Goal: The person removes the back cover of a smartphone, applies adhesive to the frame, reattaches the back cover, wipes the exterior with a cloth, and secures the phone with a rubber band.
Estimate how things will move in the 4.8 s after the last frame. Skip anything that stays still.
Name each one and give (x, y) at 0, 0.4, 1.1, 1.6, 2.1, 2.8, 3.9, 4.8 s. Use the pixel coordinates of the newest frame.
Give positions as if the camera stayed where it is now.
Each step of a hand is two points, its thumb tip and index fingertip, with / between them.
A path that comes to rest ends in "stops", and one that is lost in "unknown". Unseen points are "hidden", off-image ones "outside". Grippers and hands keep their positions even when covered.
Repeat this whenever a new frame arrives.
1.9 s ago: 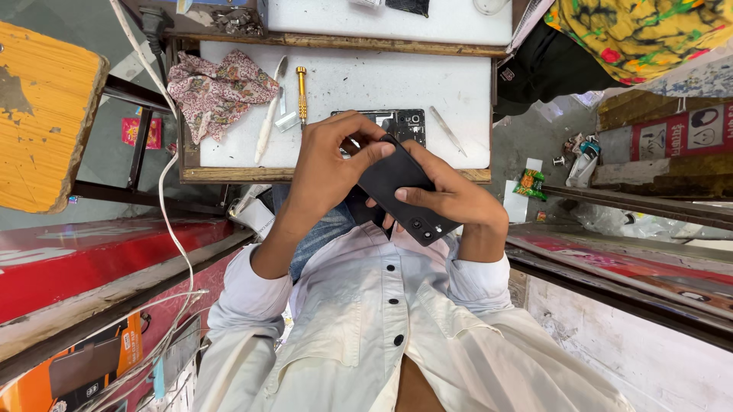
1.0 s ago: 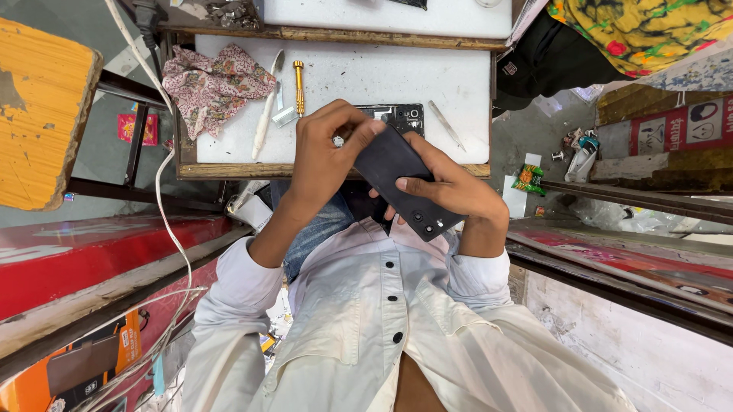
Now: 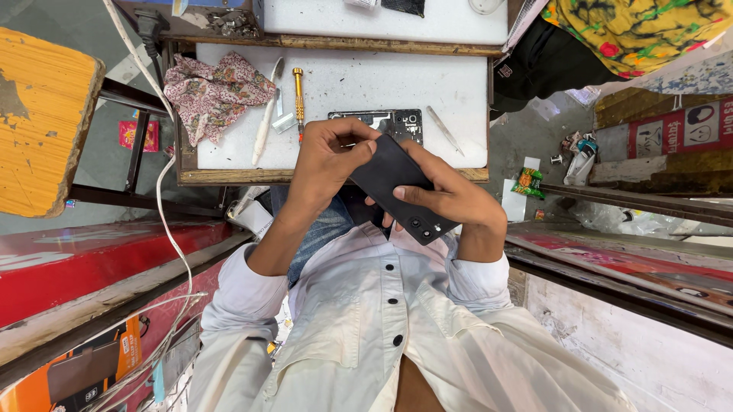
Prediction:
black phone back cover: (404, 189) (405, 190) (405, 192) (397, 191) (405, 194) (398, 185) (430, 117) (397, 196)
left hand: (375, 144)/(382, 141) (380, 132)/(381, 147) (352, 119)/(351, 125) (368, 140)/(369, 133) (375, 143)/(372, 135) (375, 133)/(373, 129) (384, 130)/(361, 146) (352, 122)/(345, 104)
right hand: (395, 196)/(383, 156) (397, 197)/(384, 153) (386, 194)/(374, 155) (388, 192)/(374, 158) (394, 194)/(382, 160) (397, 189)/(377, 160) (419, 136)/(412, 128) (398, 192)/(393, 187)

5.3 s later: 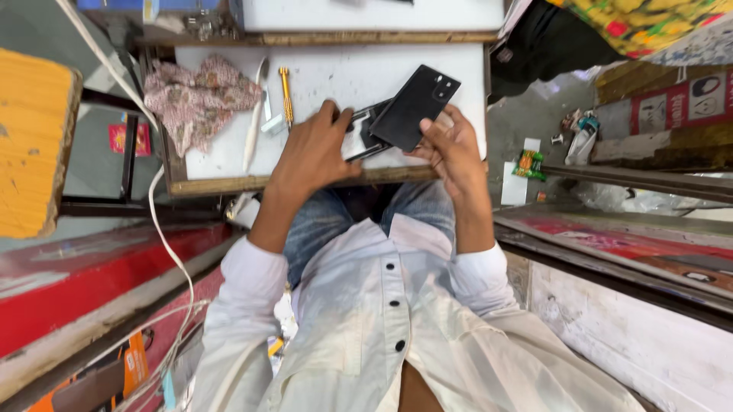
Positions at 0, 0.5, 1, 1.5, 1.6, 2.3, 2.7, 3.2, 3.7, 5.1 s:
black phone back cover: (415, 108) (372, 86) stops
smartphone with exposed internals: (364, 134) (320, 164) (430, 124) (449, 129) (450, 129) (464, 118) (462, 122) (457, 118) (479, 95) (453, 105)
left hand: (356, 165)/(347, 113) (322, 206)/(301, 155) (384, 173)/(386, 153) (392, 138)/(381, 157) (398, 143)/(391, 156) (403, 162)/(410, 140) (405, 166)/(411, 144) (404, 146)/(402, 156) (405, 143)/(407, 141) (409, 117)/(396, 146)
right hand: (425, 116)/(430, 95) (381, 152)/(363, 155) (423, 127)/(428, 104) (423, 134)/(441, 108) (427, 132)/(446, 107) (450, 122)/(463, 97) (451, 125)/(465, 101) (444, 126)/(464, 96) (445, 105)/(452, 92) (431, 118)/(428, 107)

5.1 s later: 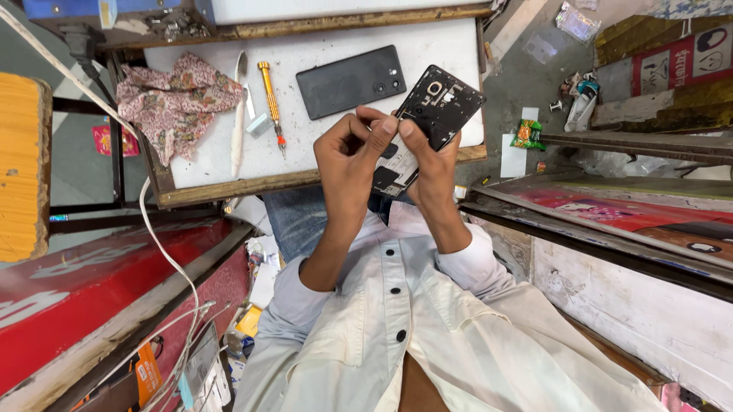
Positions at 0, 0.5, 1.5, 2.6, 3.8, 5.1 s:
smartphone with exposed internals: (424, 130) (426, 123) (441, 126) (456, 121) (465, 127) (449, 131)
left hand: (390, 119)/(379, 150) (381, 137)/(384, 133) (389, 160)/(400, 136) (390, 155)/(402, 137) (406, 165)/(405, 164) (396, 170)/(388, 179)
right hand: (412, 120)/(410, 106) (404, 119)/(398, 106) (421, 119)/(430, 87) (440, 113)/(445, 91) (443, 121)/(446, 98) (419, 128)/(420, 103)

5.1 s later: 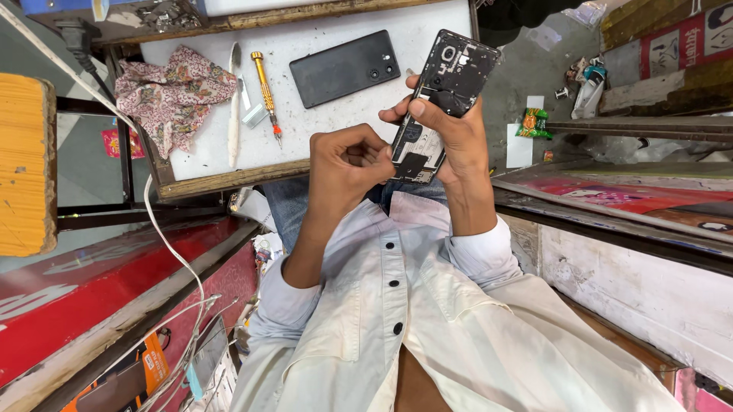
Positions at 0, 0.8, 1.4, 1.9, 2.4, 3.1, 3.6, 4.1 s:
smartphone with exposed internals: (443, 106) (443, 104) (445, 102) (444, 97) (421, 118) (402, 143) (445, 106) (424, 123)
left hand: (391, 150)/(384, 160) (395, 147)/(390, 152) (395, 123)/(385, 153) (379, 149)/(387, 138) (402, 92)/(395, 81) (390, 68)/(395, 84) (394, 146)/(397, 112) (398, 102)/(368, 67)
right hand: (412, 105)/(414, 81) (415, 99)/(415, 77) (419, 97)/(421, 74) (466, 72)/(437, 60) (427, 99)/(426, 83) (402, 120)/(393, 113) (449, 79)/(432, 86) (429, 103)/(421, 95)

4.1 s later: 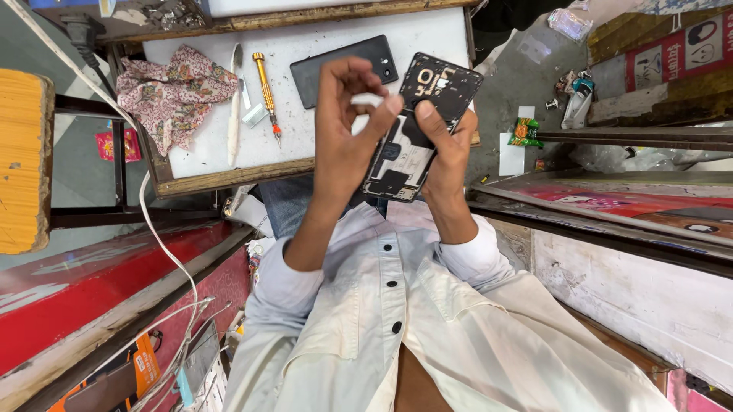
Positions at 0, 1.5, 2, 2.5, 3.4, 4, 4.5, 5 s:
smartphone with exposed internals: (421, 127) (398, 125) (396, 143) (396, 145) (363, 166) (388, 183) (403, 181) (403, 181)
left hand: (396, 106)/(368, 72) (372, 111)/(372, 83) unknown
right hand: (427, 107)/(419, 100) (396, 118)/(394, 98) (390, 132)/(379, 109) (395, 134)/(384, 110) (349, 171)/(330, 132) (376, 187)/(358, 150) (390, 187)/(375, 150) (385, 184)/(380, 153)

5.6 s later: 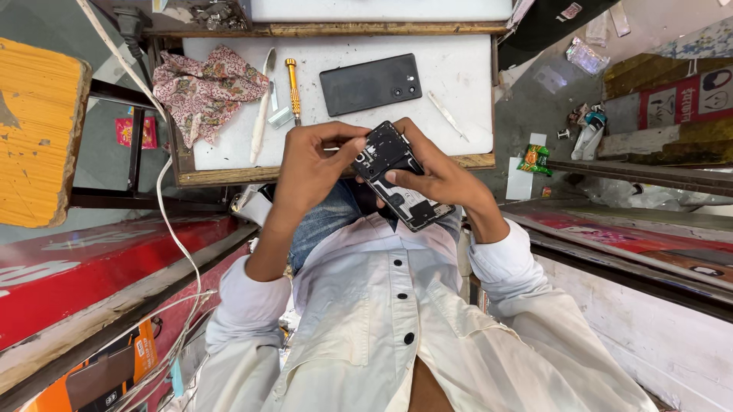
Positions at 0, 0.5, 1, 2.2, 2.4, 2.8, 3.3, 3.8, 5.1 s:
smartphone with exposed internals: (401, 175) (411, 176) (421, 153) (423, 132) (440, 127) (441, 130) (436, 134) (449, 127) (460, 128)
left hand: (365, 141)/(368, 137) (372, 144)/(375, 138) (364, 127)/(368, 131) (393, 122)/(381, 145) (394, 143)/(397, 144) (401, 138)/(396, 153) (399, 143)/(393, 158) (403, 147)/(406, 148) (404, 143)/(403, 143)
right hand: (386, 181)/(382, 144) (395, 182)/(385, 142) (438, 126)/(425, 88) (417, 118)/(413, 89) (436, 111)/(433, 84) (437, 115)/(433, 88) (435, 120)/(431, 91) (450, 113)/(447, 85) (452, 115)/(454, 87)

